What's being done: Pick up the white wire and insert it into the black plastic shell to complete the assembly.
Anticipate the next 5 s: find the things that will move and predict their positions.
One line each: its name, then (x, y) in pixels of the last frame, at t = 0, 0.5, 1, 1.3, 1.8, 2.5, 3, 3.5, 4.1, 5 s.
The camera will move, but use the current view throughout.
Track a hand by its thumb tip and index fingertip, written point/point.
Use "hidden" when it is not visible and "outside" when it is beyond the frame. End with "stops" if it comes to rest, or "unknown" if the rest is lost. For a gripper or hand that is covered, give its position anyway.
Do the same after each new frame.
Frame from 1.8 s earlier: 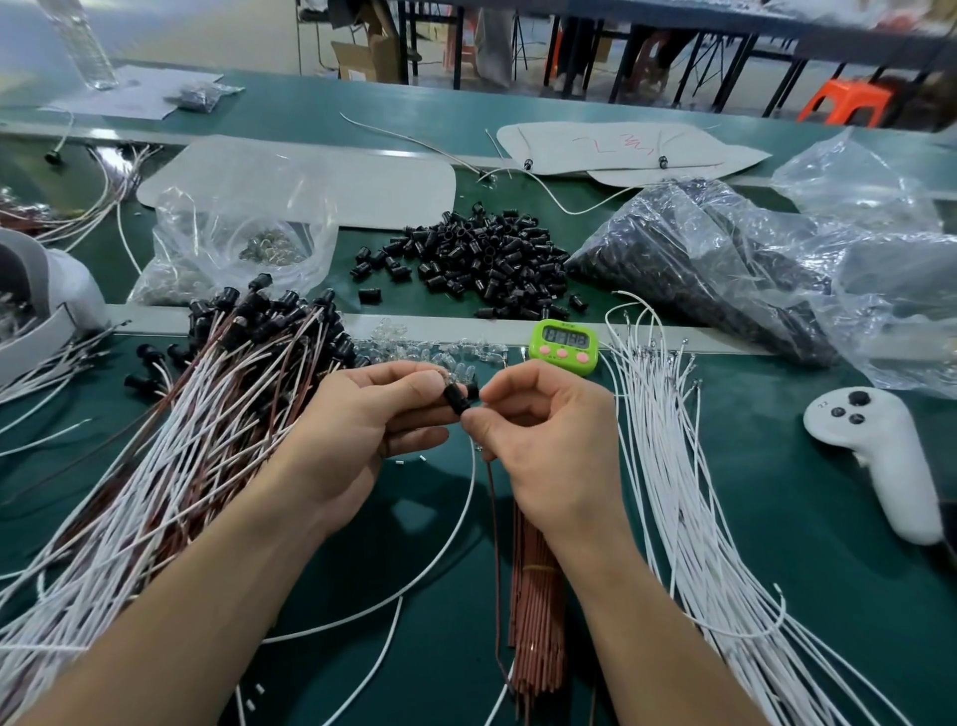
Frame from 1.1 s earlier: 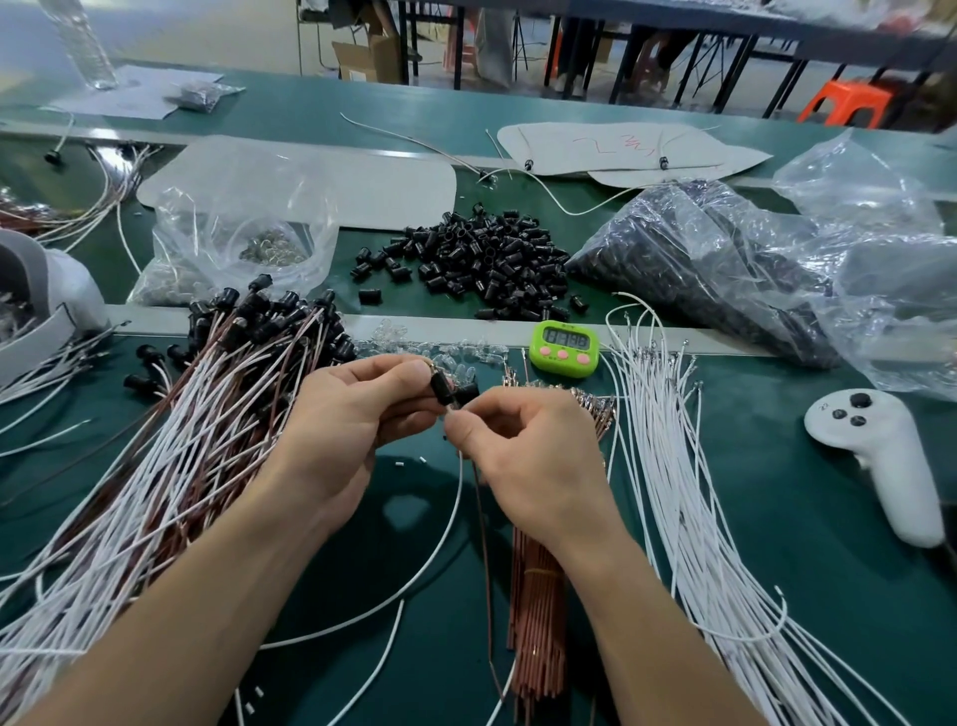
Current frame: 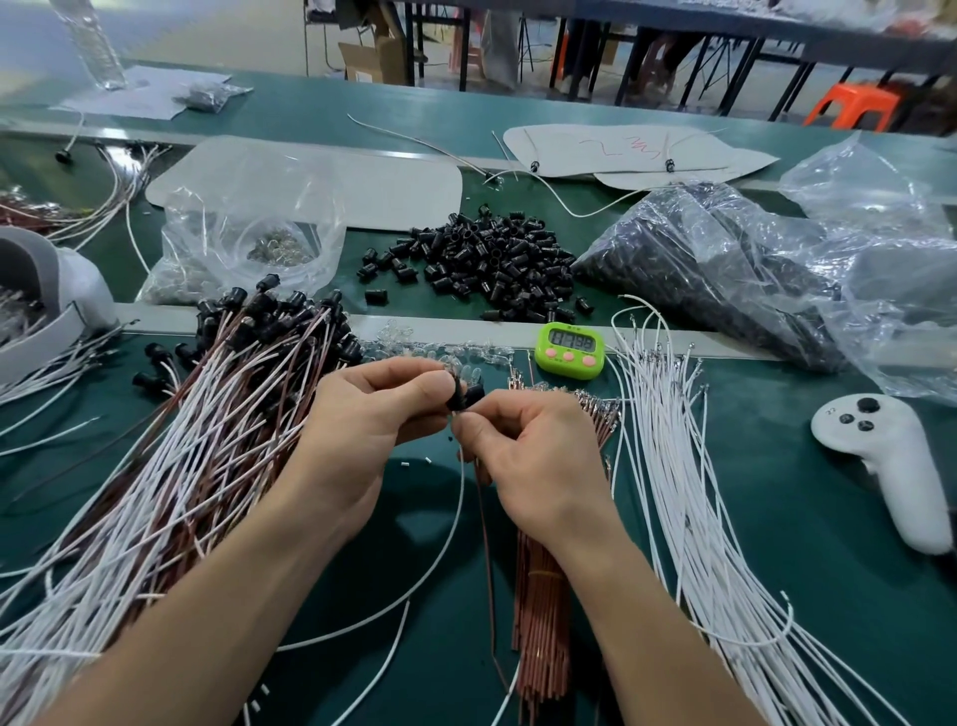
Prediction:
black plastic shell with white and red wires: (456, 392) (454, 394) (453, 400) (396, 384) (411, 396) (458, 428) stops
left hand: (450, 382)/(453, 372) (449, 378)/(458, 372) (462, 388)/(457, 383) (411, 359)/(409, 355) (429, 366)/(418, 351) (474, 419)/(473, 417) (473, 425)/(475, 408) (477, 424)/(476, 410) (471, 421)/(481, 417) (460, 410)/(476, 416)
right hand: (456, 415)/(458, 443) (448, 412)/(461, 453) (446, 417)/(461, 459) (491, 390)/(483, 393) (472, 357)/(479, 353) (484, 395)/(488, 394) (483, 394)/(489, 407) (487, 398)/(494, 410) (483, 408)/(486, 420) (476, 391)/(485, 400)

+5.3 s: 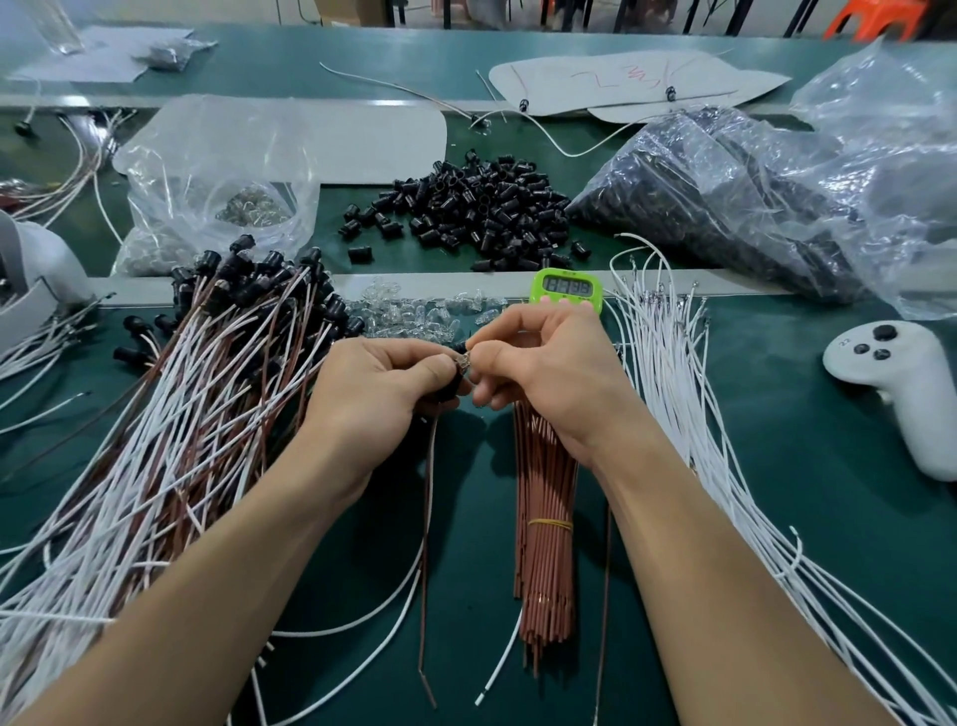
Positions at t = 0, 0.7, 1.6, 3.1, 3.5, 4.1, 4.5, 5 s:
black plastic shell with white and red wires: (447, 383) (443, 403) (448, 383) (447, 379) (432, 372) (431, 370) (432, 369) (426, 363)
small clear bulb: (464, 362) (462, 382) (461, 362) (470, 350) (451, 332) (447, 333) (449, 330) (437, 330)
left hand: (449, 365)/(472, 363) (453, 382)/(469, 379) (447, 364)/(458, 365) (470, 361)/(470, 354) (447, 338)/(459, 346) (442, 327)/(444, 320) (450, 327)/(454, 325) (439, 327)/(445, 335)
right hand: (474, 359)/(472, 356) (472, 378)/(474, 383) (469, 362)/(470, 365) (468, 344)/(476, 349) (469, 328)/(466, 330) (443, 356)/(437, 345) (441, 359)/(443, 355) (437, 354)/(436, 346)

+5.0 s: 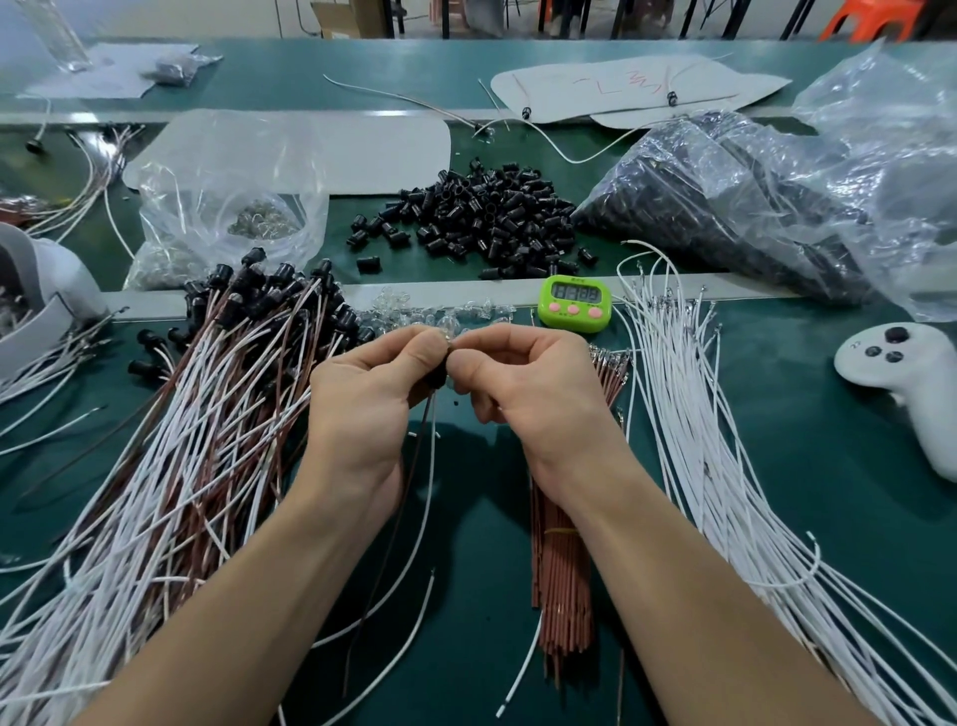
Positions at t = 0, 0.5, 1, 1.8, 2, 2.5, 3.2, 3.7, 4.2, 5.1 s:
black plastic shell with white and red wires: (438, 374) (447, 377) (443, 378) (446, 386) (444, 388) (451, 407) (476, 366) (476, 357) (481, 359) (482, 366)
small clear bulb: (449, 341) (457, 330) (456, 336) (462, 342) (461, 342) (471, 362) (508, 332) (508, 335) (512, 344) (509, 354)
left hand: (450, 338)/(457, 347) (451, 344)/(465, 337) (453, 343)/(456, 340) (459, 348)/(462, 348) (455, 348)/(461, 346) (469, 374)/(475, 366) (486, 394)/(485, 364) (469, 374)/(490, 362) (480, 384)/(488, 369) (472, 375)/(481, 376)
right hand: (448, 364)/(447, 356) (454, 358)/(460, 358) (463, 341)/(464, 346) (462, 354)/(464, 368) (457, 357)/(461, 370) (458, 375)/(453, 337) (493, 344)/(492, 332) (492, 348)/(494, 327) (494, 362)/(492, 342) (491, 366)/(489, 342)

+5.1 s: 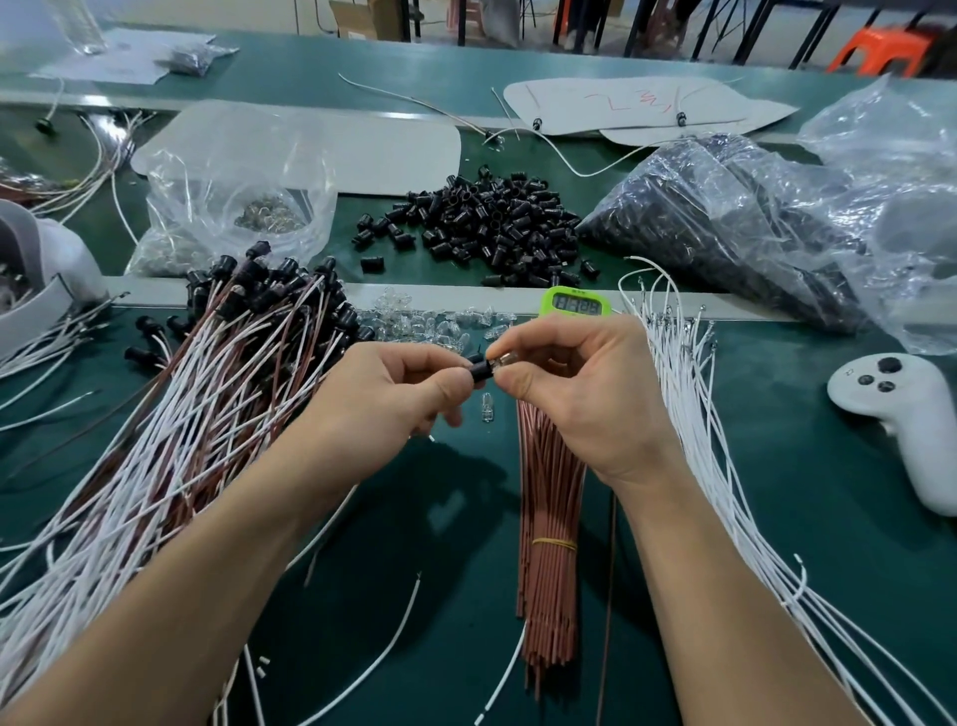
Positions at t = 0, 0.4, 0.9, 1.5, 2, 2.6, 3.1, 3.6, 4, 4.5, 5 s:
left hand: (469, 380)/(478, 381) (470, 377)/(478, 391) (486, 388)/(495, 392) (478, 385)/(484, 391) (467, 377)/(463, 435) (477, 377)/(479, 423) (467, 378)/(470, 430) (476, 368)/(479, 420) (477, 373)/(498, 403) (474, 387)/(492, 367) (473, 385)/(491, 370)
right hand: (488, 372)/(489, 348) (480, 380)/(480, 358) (484, 378)/(481, 355) (484, 378)/(479, 359) (480, 378)/(476, 363) (527, 328)/(479, 344) (504, 348)/(456, 364) (504, 369)/(492, 342) (506, 361)/(500, 338) (485, 365)/(481, 336) (482, 374)/(479, 351)

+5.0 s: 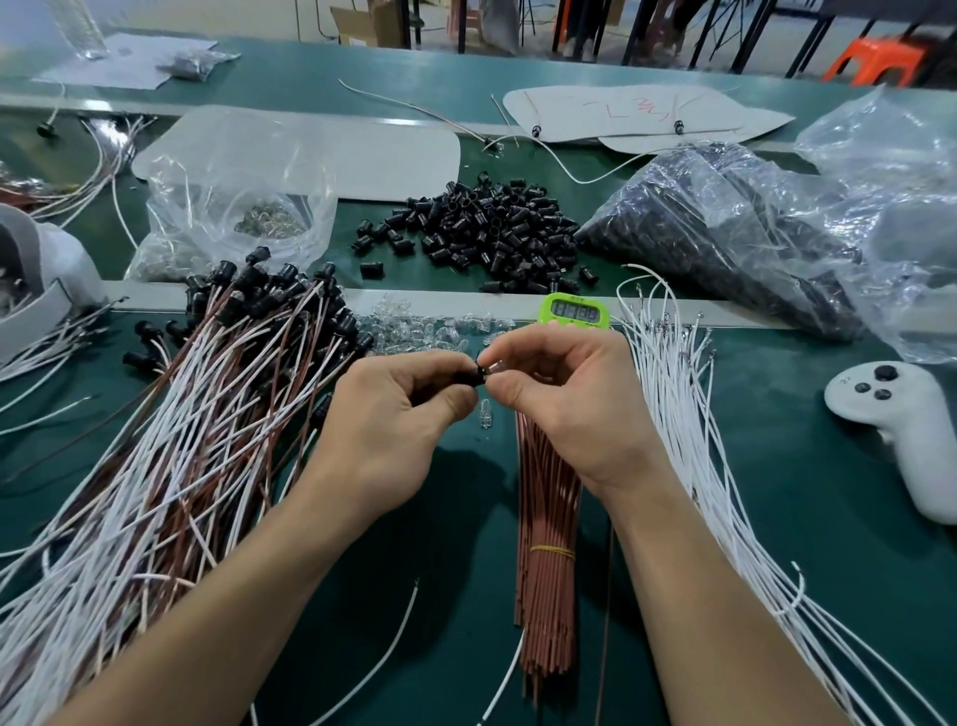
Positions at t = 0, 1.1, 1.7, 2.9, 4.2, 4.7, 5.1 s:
left hand: (472, 392)/(490, 376) (466, 395)/(486, 405) (476, 410)/(477, 385) (492, 412)/(477, 364) (472, 386)/(480, 413) (463, 390)/(471, 411) (464, 384)/(461, 407)
right hand: (481, 381)/(478, 358) (491, 386)/(488, 370) (491, 385)/(485, 370) (493, 371)/(491, 355) (493, 387)/(492, 373) (485, 388)/(478, 366) (483, 364)/(458, 369)

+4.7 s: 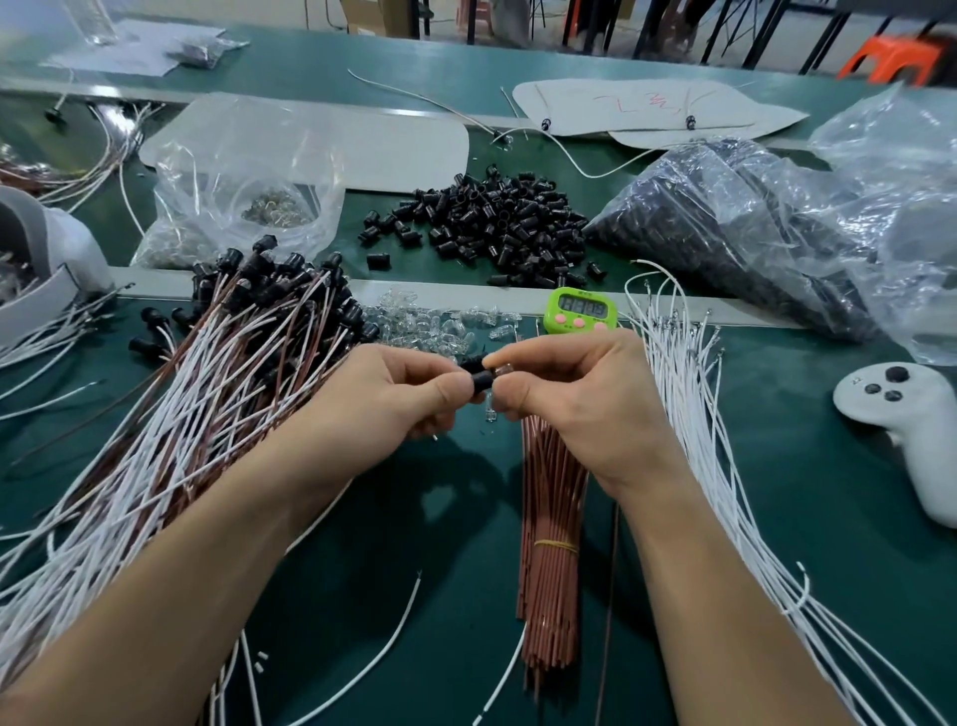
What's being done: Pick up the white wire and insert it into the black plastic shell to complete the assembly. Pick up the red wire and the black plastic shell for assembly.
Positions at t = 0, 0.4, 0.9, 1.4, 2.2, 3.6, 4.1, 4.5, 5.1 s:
black plastic shell with white and red wires: (481, 380) (474, 373) (487, 369) (486, 394) (587, 214) hidden hidden hidden hidden
single red wire: hidden hidden hidden hidden hidden hidden (579, 327) (582, 311) (561, 278)
left hand: (469, 383)/(477, 404) (470, 377)/(467, 400) (471, 368)/(469, 412) (476, 394)/(459, 443) (397, 326)/(422, 368) (444, 355)/(445, 305) (560, 406)/(571, 420) (569, 467)/(581, 466) (591, 483)/(594, 478)
right hand: (492, 381)/(485, 359) (491, 357)/(465, 362) (497, 356)/(476, 362) (494, 385)/(478, 385) (592, 201)/(569, 221) (522, 426)/(556, 409) (575, 326)/(568, 370) (592, 269)/(567, 315) (561, 234)/(541, 274)

